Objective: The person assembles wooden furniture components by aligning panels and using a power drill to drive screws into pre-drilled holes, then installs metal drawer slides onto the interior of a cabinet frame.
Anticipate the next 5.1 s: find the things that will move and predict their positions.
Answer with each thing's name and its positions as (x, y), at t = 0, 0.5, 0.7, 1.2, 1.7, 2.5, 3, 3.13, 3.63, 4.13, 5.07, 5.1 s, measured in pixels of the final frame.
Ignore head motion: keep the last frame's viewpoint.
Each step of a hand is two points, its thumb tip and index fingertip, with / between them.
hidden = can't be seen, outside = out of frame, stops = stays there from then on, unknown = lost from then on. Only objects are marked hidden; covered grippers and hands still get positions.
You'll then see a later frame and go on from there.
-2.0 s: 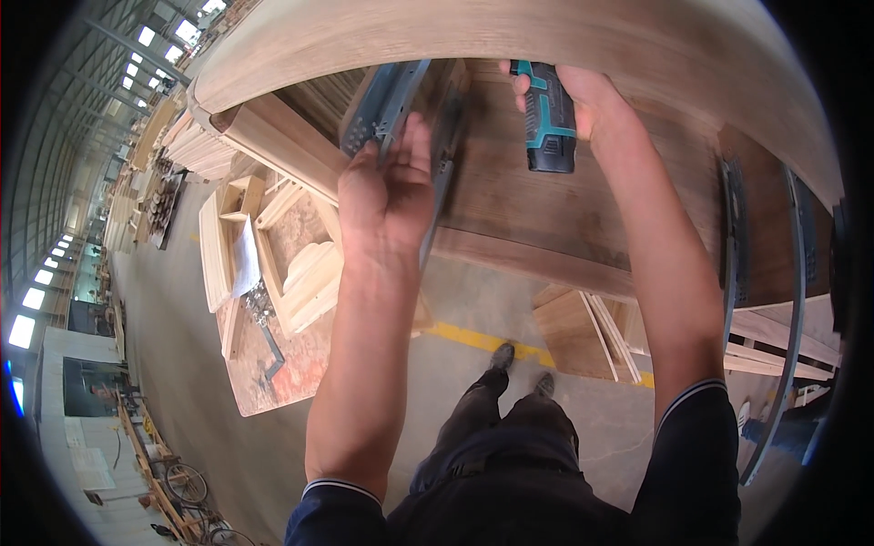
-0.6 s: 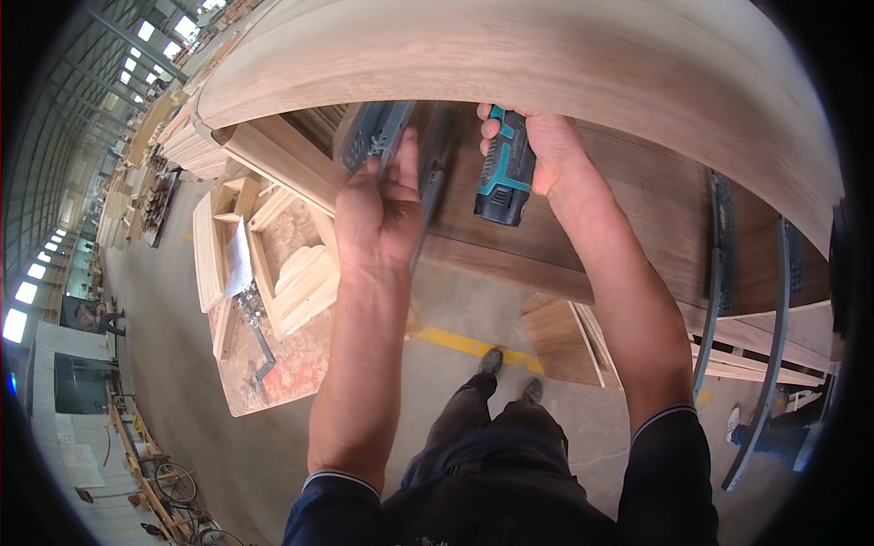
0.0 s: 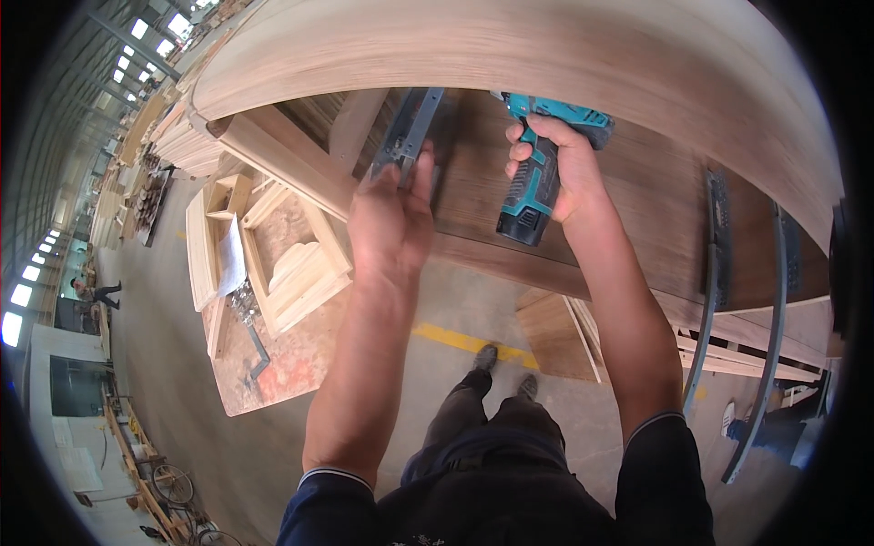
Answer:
teal cordless drill: (542, 143) (624, 215) (640, 239) (658, 278) (678, 297) (700, 316) (691, 322) (694, 321) (687, 319) (643, 270) (506, 218) (506, 221)
grey metal drawer slide: (408, 131) (491, 158) (524, 168) (556, 167) (553, 164) (640, 256) stops
grey metal drawer slide: (442, 157) (442, 157) (442, 157) (442, 157) (442, 157) (442, 157) (442, 157) (442, 157) (442, 157) (442, 157) (423, 231) (422, 232)
left hand: (391, 166)/(398, 142) (454, 215)/(454, 190) (477, 232)/(490, 201) (514, 236)/(543, 215) (531, 219)/(531, 199) (529, 247)/(522, 234) (553, 168)/(556, 161) (551, 159)/(553, 152) (550, 147)/(551, 141) (522, 192)/(528, 188) (424, 257)/(410, 256) (422, 258)/(409, 256)
right hand: (531, 117)/(526, 120) (620, 213)/(609, 206) (639, 242)/(629, 232) (657, 282)/(648, 273) (682, 301)/(672, 289) (702, 330)/(690, 308) (692, 339)/(681, 314) (693, 342)/(681, 316) (684, 338)/(672, 313) (640, 280)/(625, 263) (521, 150)/(519, 151) (523, 150)/(521, 151)

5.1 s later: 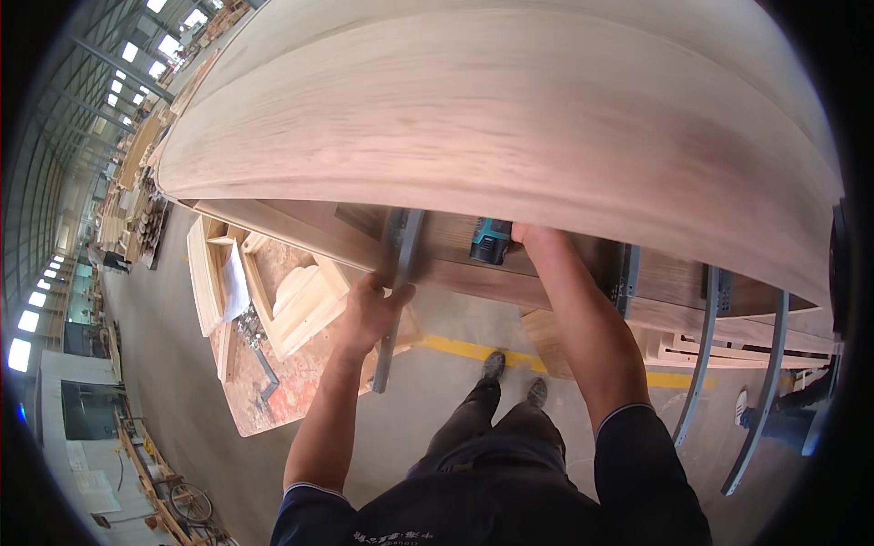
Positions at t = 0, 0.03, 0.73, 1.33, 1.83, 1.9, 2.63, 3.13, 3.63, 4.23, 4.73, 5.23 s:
teal cordless drill: (492, 239) (492, 242) (497, 244) hidden hidden hidden (540, 270) (621, 278) (618, 292) (550, 268) (492, 267) (492, 263)
grey metal drawer slide: (403, 266) (402, 266) (401, 270) (399, 275) (396, 277) (397, 278) (393, 229) (411, 214) (411, 214) (410, 225) (412, 239) (412, 237)
left hand: (409, 286)/(398, 284) (408, 286)/(397, 284) (413, 289)/(409, 285) (412, 291)/(409, 278) (408, 289)/(409, 279) (409, 289)/(410, 280) (420, 221)/(434, 241) (492, 160)/(488, 150) (502, 168)/(499, 163) (422, 294)/(423, 297) (382, 294)/(387, 292) (418, 296)/(405, 284)
right hand: (503, 169)/(501, 169) (505, 168)/(503, 169) (516, 167)/(515, 168) (535, 174)/(534, 174) (538, 175)/(538, 174) (539, 175)/(539, 173) (537, 211)/(532, 204) (615, 295)/(606, 273) (614, 309)/(604, 290) (543, 283)/(534, 264) (481, 279)/(474, 270) (481, 274)/(473, 265)

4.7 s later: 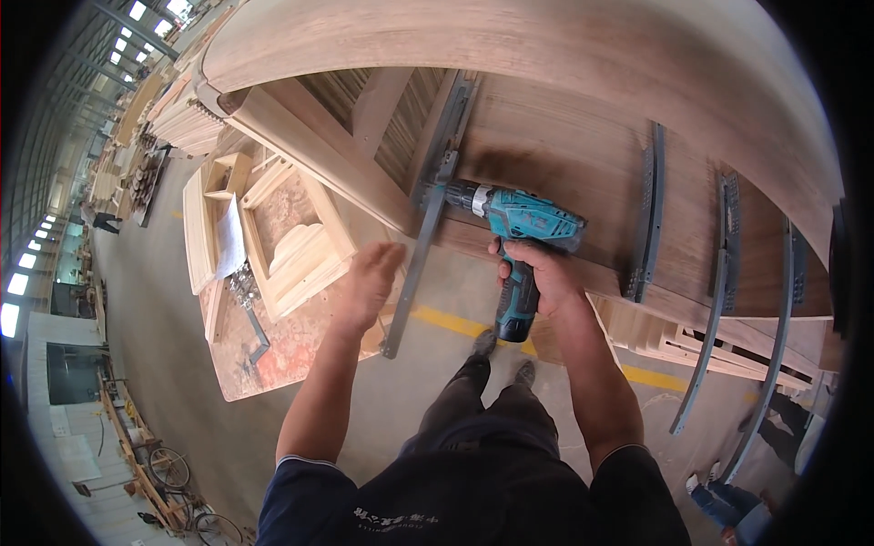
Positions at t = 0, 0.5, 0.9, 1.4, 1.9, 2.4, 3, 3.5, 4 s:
teal cordless drill: (520, 235) (521, 231) (529, 221) (531, 225) (568, 257) (625, 328) (582, 364) (363, 324) (346, 310)
grey metal drawer slide: (436, 198) (437, 196) (438, 197) (439, 202) (445, 186) (420, 254) stops
left hand: (400, 253)/(403, 252) (437, 258)/(422, 245) (435, 255)/(421, 263) (437, 252)/(430, 253) (442, 262)/(422, 249) (498, 220)/(486, 219) (305, 318)/(303, 327) (206, 220)/(216, 213) (240, 247)/(262, 242)
right hand: (509, 246)/(500, 237) (510, 241)/(500, 231) (517, 228)/(510, 226) (522, 236)/(514, 230) (564, 272)/(553, 256) (624, 355)/(610, 334) (585, 385)/(566, 374) (350, 332)/(362, 338) (320, 344)/(340, 314)

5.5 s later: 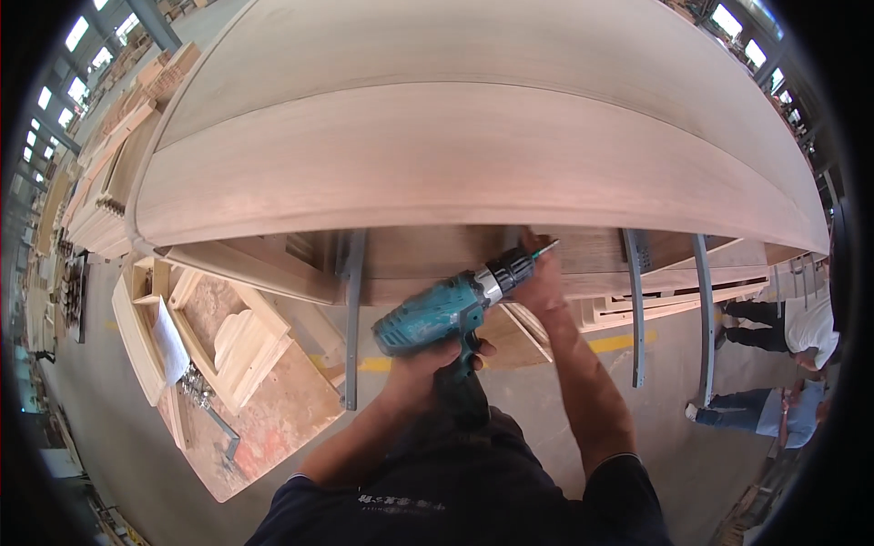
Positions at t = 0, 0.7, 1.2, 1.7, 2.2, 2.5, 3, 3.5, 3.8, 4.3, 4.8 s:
teal cordless drill: (448, 321) (562, 231) (626, 206) (626, 226) (624, 227) (620, 231) (624, 223) (628, 244) (625, 239) (625, 232) (580, 165)
grey metal drawer slide: (636, 293) (640, 247) (635, 289) stops
grey metal drawer slide: (706, 307) (706, 307) (734, 290) (733, 293) (734, 292) (735, 305) (737, 296) (734, 297) (732, 294) (733, 293) (712, 263)
left hand: (458, 346)/(473, 312) (571, 234)/(580, 223) (641, 220)/(641, 208) (638, 242)/(641, 227) (629, 241)/(631, 232) (625, 244)/(625, 234) (638, 243)/(638, 228) (639, 266)/(640, 253) (638, 261)/(639, 253) (633, 250)/(637, 239) (597, 157)/(601, 152)
right hand: (489, 275)/(498, 251) (642, 315)/(633, 302) (711, 280)/(694, 262) (689, 259)/(690, 245) (689, 259)/(692, 239) (692, 265)/(691, 250) (692, 260)/(694, 248) (690, 262)/(693, 247) (689, 261)/(692, 248) (687, 262)/(692, 246) (682, 263)/(695, 246)

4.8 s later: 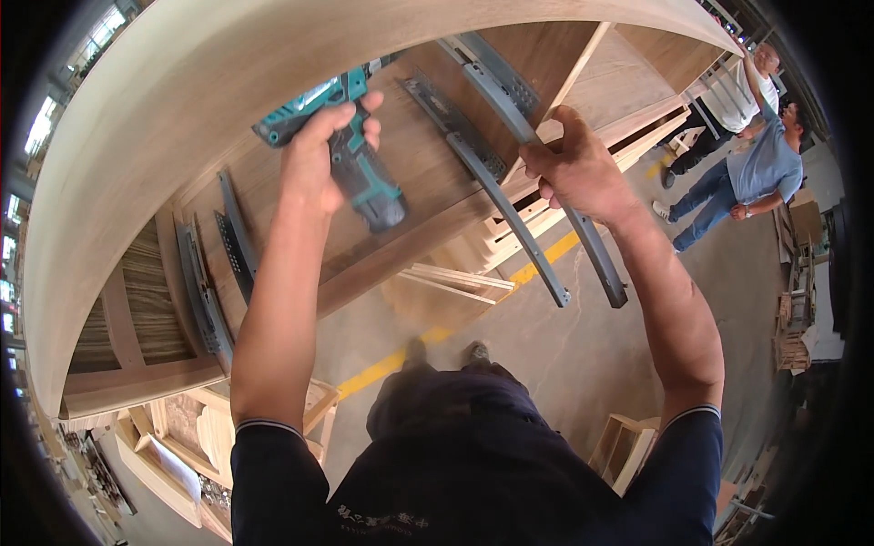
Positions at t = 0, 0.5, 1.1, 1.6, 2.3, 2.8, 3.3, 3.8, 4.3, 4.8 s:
teal cordless drill: (339, 126) (353, 93) (358, 90) (358, 89) (350, 94) (344, 98) (340, 93) (338, 93) (333, 87) (297, 115)
grey metal drawer slide: (526, 136) (539, 134) (545, 132) (547, 131) (546, 130) (545, 126) (544, 129) (542, 128) (542, 130) (518, 166)
left hand: (347, 106)/(361, 94) (354, 53)/(364, 47) (357, 55)/(369, 48) (355, 55)/(366, 46) (336, 45)/(361, 45) (340, 51)/(350, 48) (339, 42)/(354, 38) (341, 43)/(350, 43) (335, 50)/(347, 46) (295, 103)/(315, 90)
right hand: (530, 152)/(549, 121) (527, 141)/(537, 127) (532, 144)/(538, 128) (525, 142)/(540, 127) (531, 142)/(538, 128) (533, 144)/(539, 130) (532, 143)/(538, 130) (532, 144)/(539, 130) (530, 146)/(539, 129) (522, 188)/(539, 146)

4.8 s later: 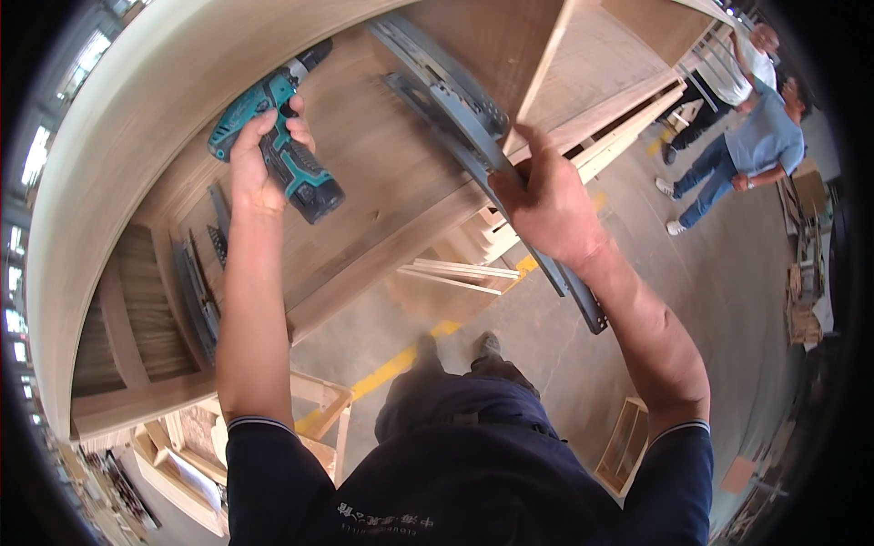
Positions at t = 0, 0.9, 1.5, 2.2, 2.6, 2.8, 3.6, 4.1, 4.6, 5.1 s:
teal cordless drill: (276, 126) (225, 325) (249, 352) (313, 307) (407, 214) (407, 211) (405, 208) (404, 206) (398, 203) (394, 201)
grey metal drawer slide: (444, 136) (444, 136) (444, 136) (439, 134) (467, 160) (471, 159) (476, 160) (478, 157) (481, 164) (487, 170)
grey metal drawer slide: (492, 157) (264, 256) stops
left hand: (272, 115)/(292, 98) (226, 334)/(232, 295) (260, 366)/(263, 327) (327, 316)/(338, 288) (423, 215)/(431, 203) (422, 210)/(429, 200) (421, 210)/(428, 197) (419, 205)/(427, 197) (412, 202)/(419, 199) (405, 202)/(414, 200)
right hand: (507, 178)/(523, 132) (298, 185)/(306, 213) (385, 194)/(401, 194) (473, 201)/(472, 196) (488, 199)/(511, 175) (485, 196)/(510, 170) (483, 185)/(505, 168) (486, 179)/(507, 169) (497, 158)/(505, 160) (510, 163)/(518, 169)

